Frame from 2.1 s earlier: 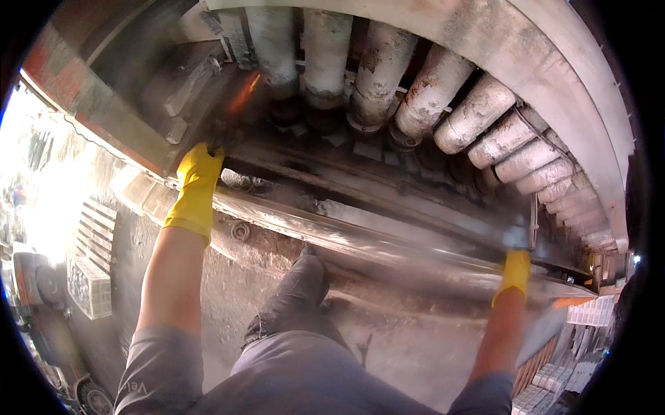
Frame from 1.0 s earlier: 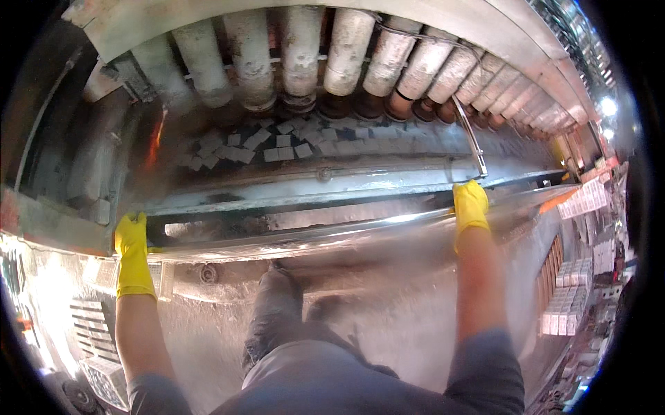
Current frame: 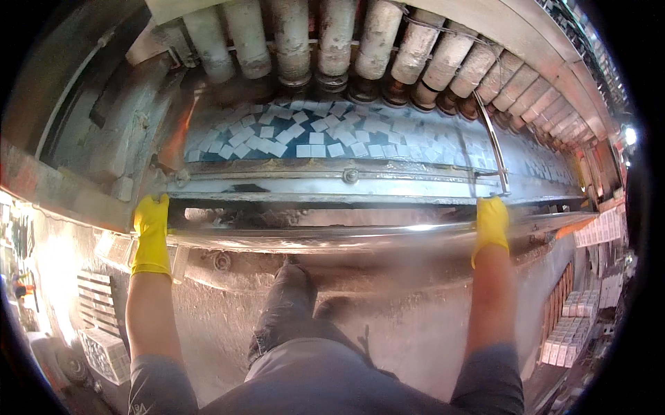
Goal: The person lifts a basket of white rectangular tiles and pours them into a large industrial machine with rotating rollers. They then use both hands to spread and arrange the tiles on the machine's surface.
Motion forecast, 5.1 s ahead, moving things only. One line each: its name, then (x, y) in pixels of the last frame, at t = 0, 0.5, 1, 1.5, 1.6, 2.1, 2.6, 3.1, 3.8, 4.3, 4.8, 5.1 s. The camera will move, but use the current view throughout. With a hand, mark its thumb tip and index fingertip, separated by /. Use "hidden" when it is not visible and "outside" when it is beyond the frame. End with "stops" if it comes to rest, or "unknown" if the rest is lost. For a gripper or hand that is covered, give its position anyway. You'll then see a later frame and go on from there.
left hand: (163, 194)/(154, 197) (164, 195)/(156, 198) (165, 178)/(155, 182) (165, 171)/(155, 174) (162, 171)/(152, 173) (167, 154)/(157, 160) (171, 137)/(161, 145) (172, 133)/(162, 141) (170, 145)/(161, 153) (172, 150)/(165, 156) (195, 157)/(185, 161) (196, 162)/(186, 165)
right hand: (480, 201)/(490, 201) (481, 203)/(492, 199) (484, 189)/(485, 188) (481, 177)/(491, 177) (477, 173)/(487, 176) (482, 166)/(488, 167) (478, 149)/(484, 152) (475, 140)/(482, 146) (457, 150)/(470, 154) (449, 154)/(464, 156) (451, 156)/(465, 160) (452, 162)/(465, 165)

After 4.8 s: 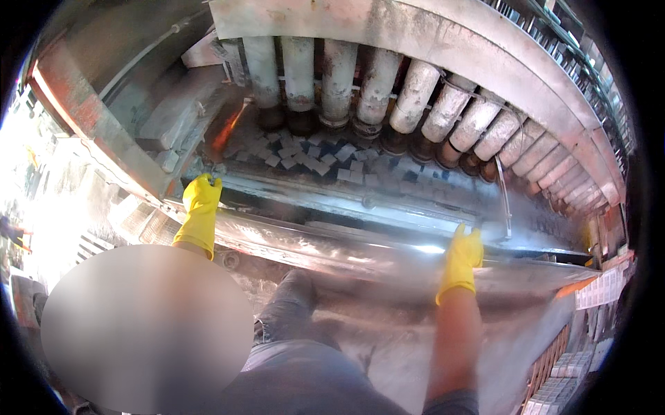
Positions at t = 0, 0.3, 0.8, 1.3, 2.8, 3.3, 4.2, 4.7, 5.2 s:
left hand: (219, 179)/(210, 180) (219, 183)/(210, 183) (224, 182)/(213, 182) (224, 182)/(213, 183) (229, 166)/(217, 166) (234, 157)/(221, 157) (235, 154)/(222, 153) (230, 167)/(219, 168) (228, 171)/(217, 170)
right hand: (462, 225)/(475, 230) (461, 230)/(474, 234) (462, 233)/(476, 235) (464, 232)/(477, 235) (467, 203)/(478, 209) (467, 192)/(477, 199) (466, 191)/(477, 196) (468, 206)/(480, 212) (467, 212)/(479, 216)

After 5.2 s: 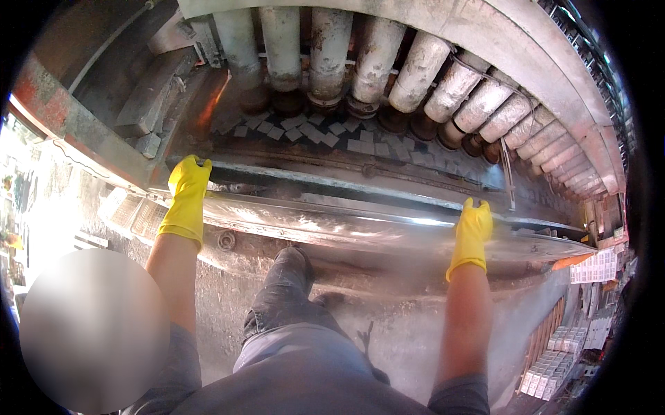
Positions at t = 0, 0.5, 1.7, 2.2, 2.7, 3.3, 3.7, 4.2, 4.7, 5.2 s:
left hand: (208, 161)/(196, 161) (207, 172)/(194, 171) (209, 179)/(197, 179) (210, 168)/(198, 168) (211, 159)/(198, 159) (215, 151)/(202, 151) unknown
right hand: (471, 198)/(483, 202) (470, 210)/(480, 215) (472, 223)/(483, 226) (471, 206)/(481, 211) (471, 196)/(482, 200) (472, 183)/(482, 189) (471, 171)/(482, 176) (470, 163)/(481, 169) (472, 176)/(481, 182) (471, 187)/(481, 192)

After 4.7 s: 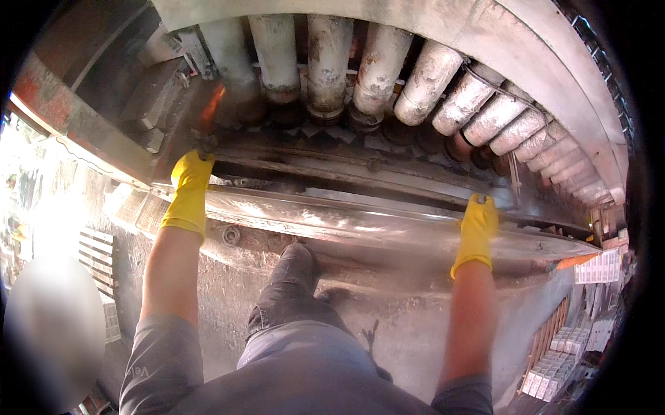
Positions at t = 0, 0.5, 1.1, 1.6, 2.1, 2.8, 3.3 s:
left hand: (211, 157)/(198, 157) (205, 167)/(194, 166) (207, 180)/(197, 176) (216, 197)/(208, 188) (223, 210)/(215, 197) (226, 205)/(219, 194) (218, 226)/(215, 216)
right hand: (476, 193)/(485, 198) (474, 204)/(484, 209) (471, 221)/(482, 224) (471, 237)/(482, 239) (455, 247)/(468, 247) (391, 249)/(408, 243) (353, 387)/(362, 379)

